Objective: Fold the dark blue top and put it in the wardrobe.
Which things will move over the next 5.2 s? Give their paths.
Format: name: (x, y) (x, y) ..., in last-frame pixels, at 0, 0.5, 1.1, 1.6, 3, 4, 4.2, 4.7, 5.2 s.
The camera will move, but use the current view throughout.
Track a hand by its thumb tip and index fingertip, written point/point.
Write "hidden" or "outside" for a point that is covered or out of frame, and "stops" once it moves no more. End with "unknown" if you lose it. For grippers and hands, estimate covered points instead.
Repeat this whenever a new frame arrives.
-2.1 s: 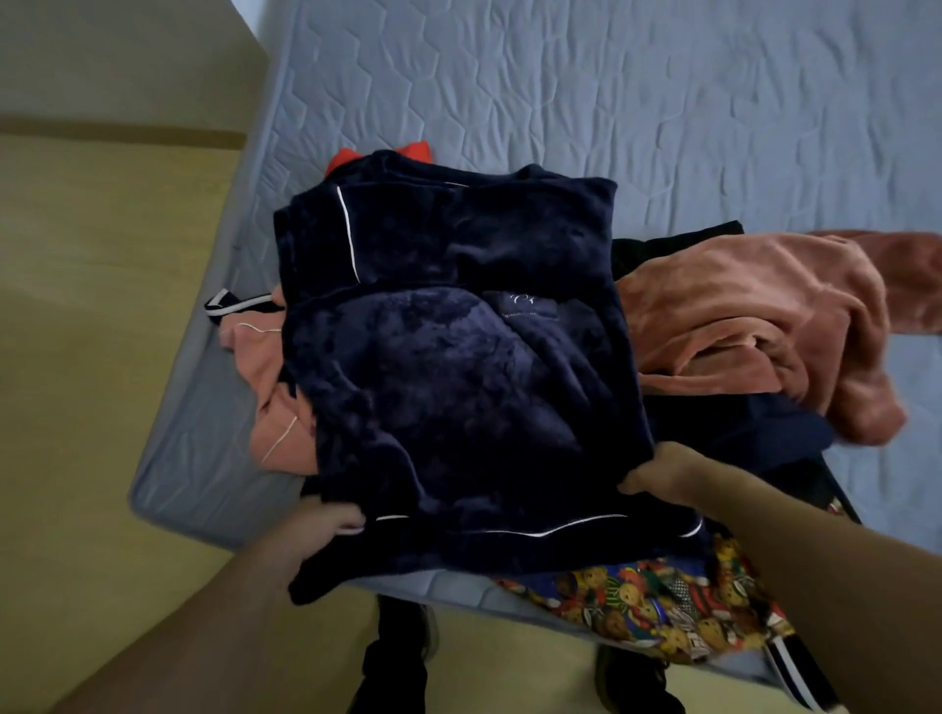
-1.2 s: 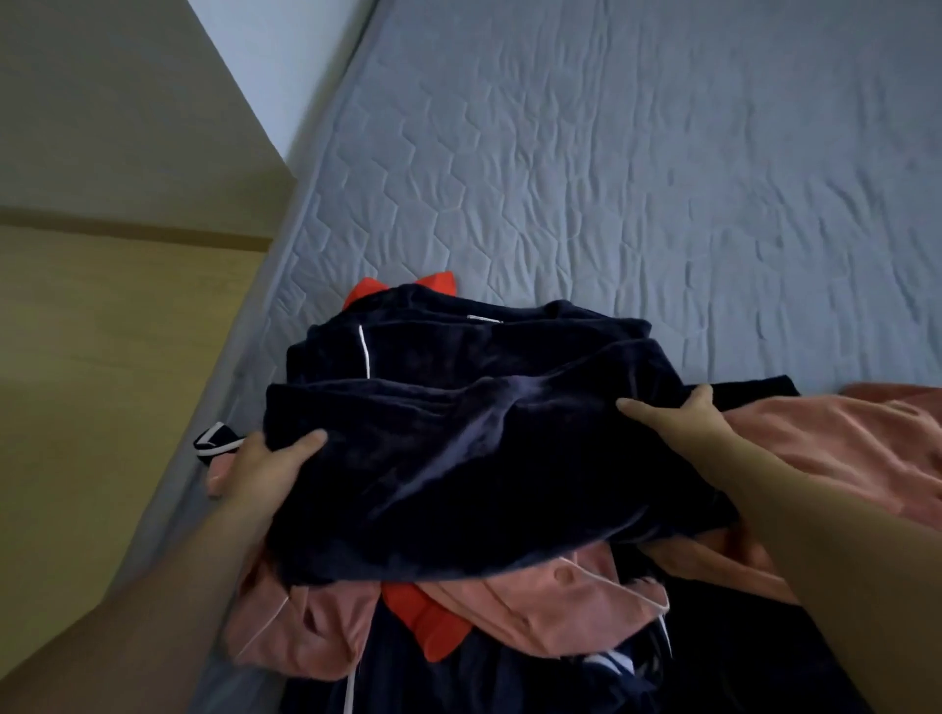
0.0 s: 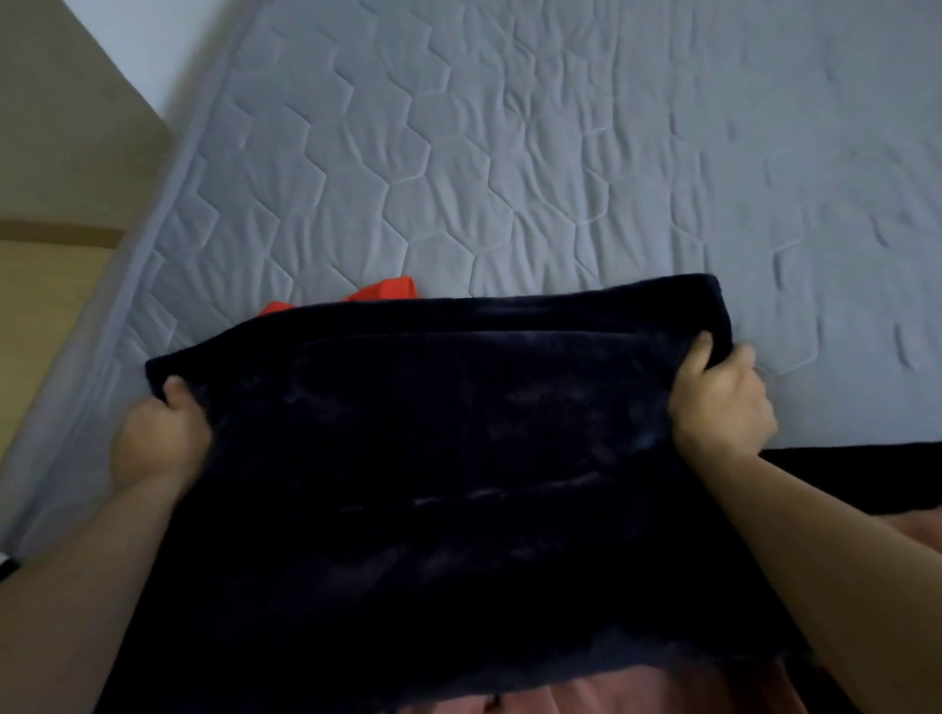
dark blue velvet top: (449, 501) (456, 502) outside outside (660, 650) (551, 618) (562, 644) outside hidden
left hand: (167, 377)/(162, 423) (188, 436)/(183, 443) outside outside (695, 441)/(694, 450) (463, 407)/(427, 401) (505, 410)/(428, 429) (136, 654)/(212, 613) unknown
right hand: (709, 335)/(717, 370) (681, 396)/(685, 429) (613, 386)/(671, 341) outside/(292, 645) outside (769, 583)/(726, 612) (755, 586)/(682, 606) outside unknown

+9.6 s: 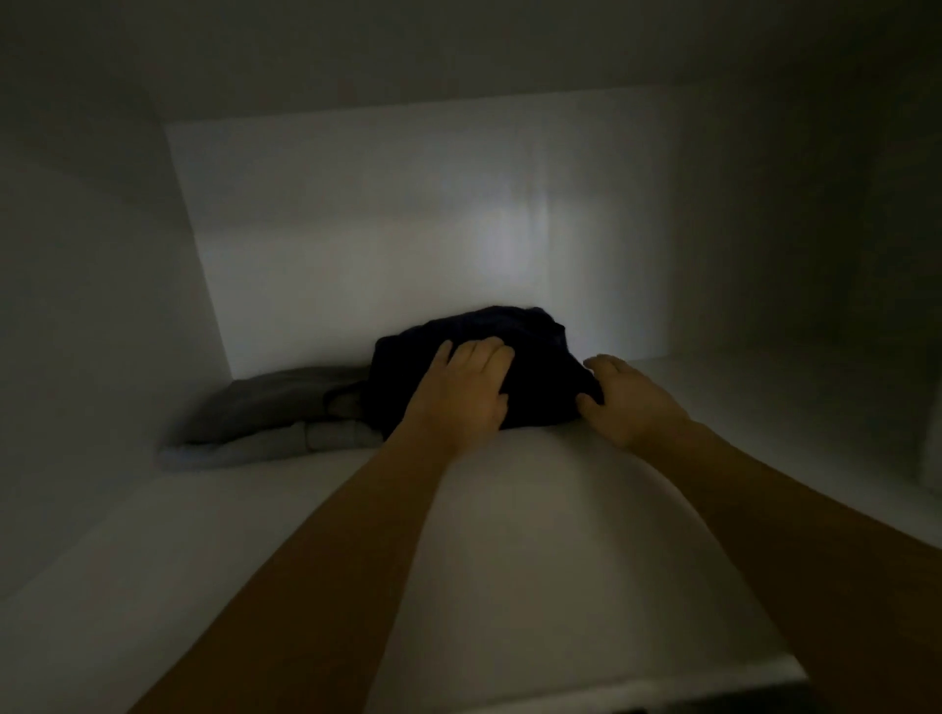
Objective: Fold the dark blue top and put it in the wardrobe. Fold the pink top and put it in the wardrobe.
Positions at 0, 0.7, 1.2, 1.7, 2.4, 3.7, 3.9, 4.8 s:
dark blue velvet top: (493, 361) (439, 464) hidden hidden hidden hidden hidden hidden
left hand: (506, 392)/(510, 343) outside unknown

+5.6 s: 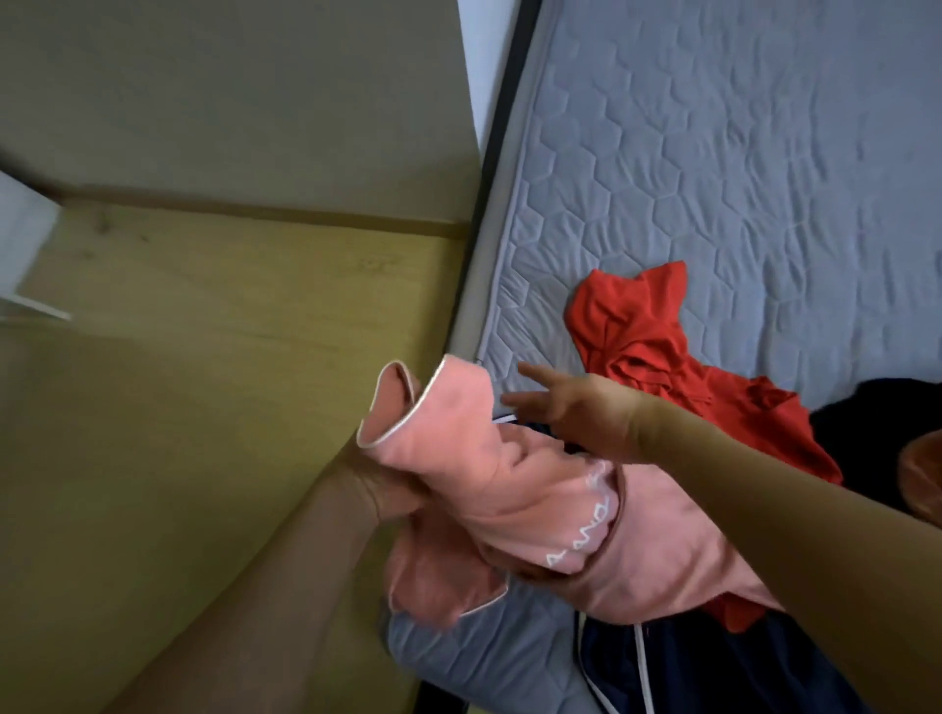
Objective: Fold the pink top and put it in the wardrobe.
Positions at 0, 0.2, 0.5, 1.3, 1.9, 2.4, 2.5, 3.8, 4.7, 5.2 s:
pink button-up top with white piping: (535, 526) (486, 514) hidden hidden hidden hidden hidden (858, 524) (790, 475) (849, 490)
right hand: (544, 414)/(516, 372) (482, 424)/(428, 403) unknown

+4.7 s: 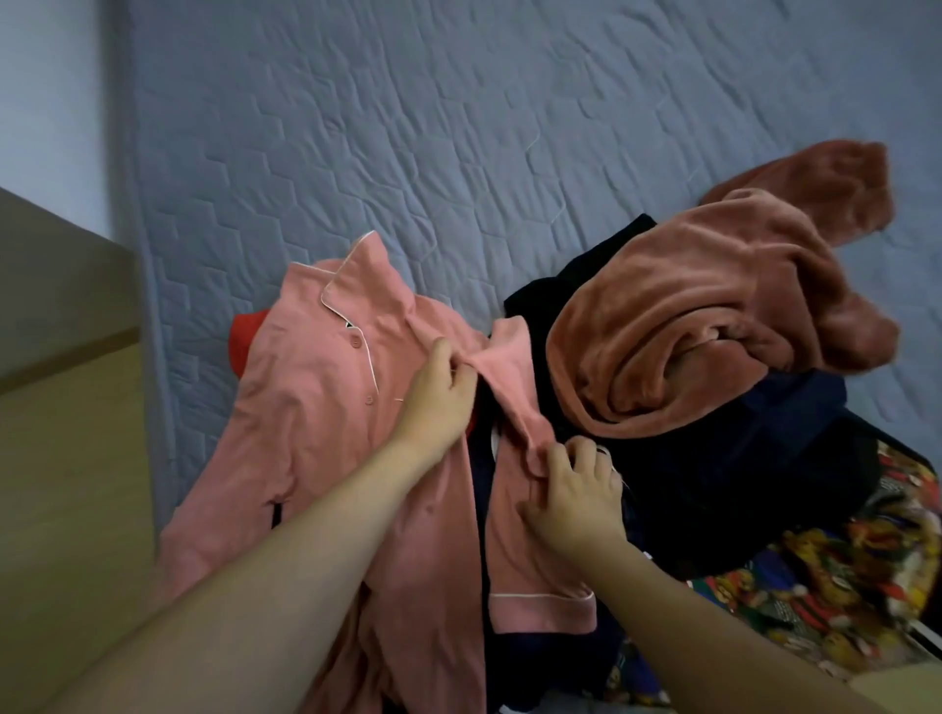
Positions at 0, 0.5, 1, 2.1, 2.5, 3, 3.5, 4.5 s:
pink button-up top with white piping: (375, 456) (374, 463) (356, 480) (318, 457) (356, 483) (332, 502) (346, 513) (389, 483)
left hand: (466, 364)/(461, 370) (523, 403)/(518, 410) (255, 529)/(244, 516) (152, 585)/(144, 583) (302, 594)/(314, 594) (313, 608)/(280, 576) (287, 680)/(290, 672) (303, 383)/(298, 360)
right hand: (528, 500)/(549, 453) (785, 207)/(770, 152) (448, 458)/(455, 431) (270, 502)/(286, 442) (443, 583)/(493, 566) (453, 627)/(482, 601) (503, 614)/(499, 613) (403, 375)/(411, 370)

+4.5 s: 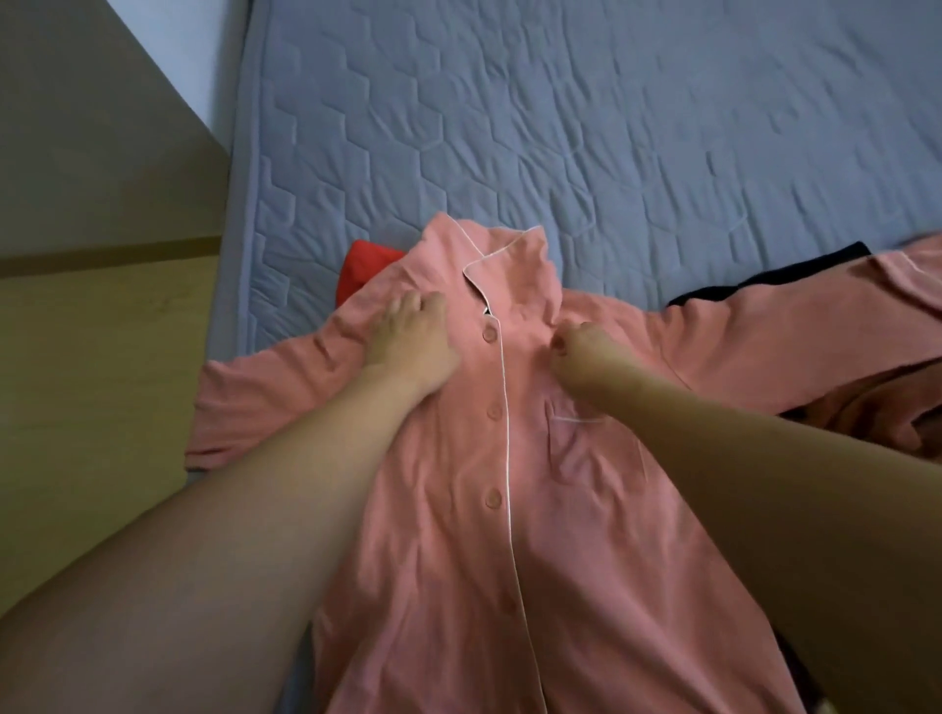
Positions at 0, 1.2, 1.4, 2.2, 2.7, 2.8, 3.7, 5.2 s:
pink button-up top with white piping: (508, 478) (503, 462) (507, 467) (392, 478) (349, 459) (318, 452) (509, 470) (517, 479)
left hand: (440, 334)/(434, 306) (478, 351)/(457, 298) (485, 348)/(456, 292) (168, 431)/(204, 436) (125, 430)/(141, 413) (85, 403)/(75, 388) (370, 350)/(366, 332) (406, 427)/(425, 413)
right hand: (558, 354)/(558, 351) (535, 343)/(556, 304) (540, 334)/(558, 294) (219, 376)/(238, 349) (170, 362)/(180, 360) (168, 317)/(165, 324) (536, 294)/(517, 281) (648, 298)/(650, 325)

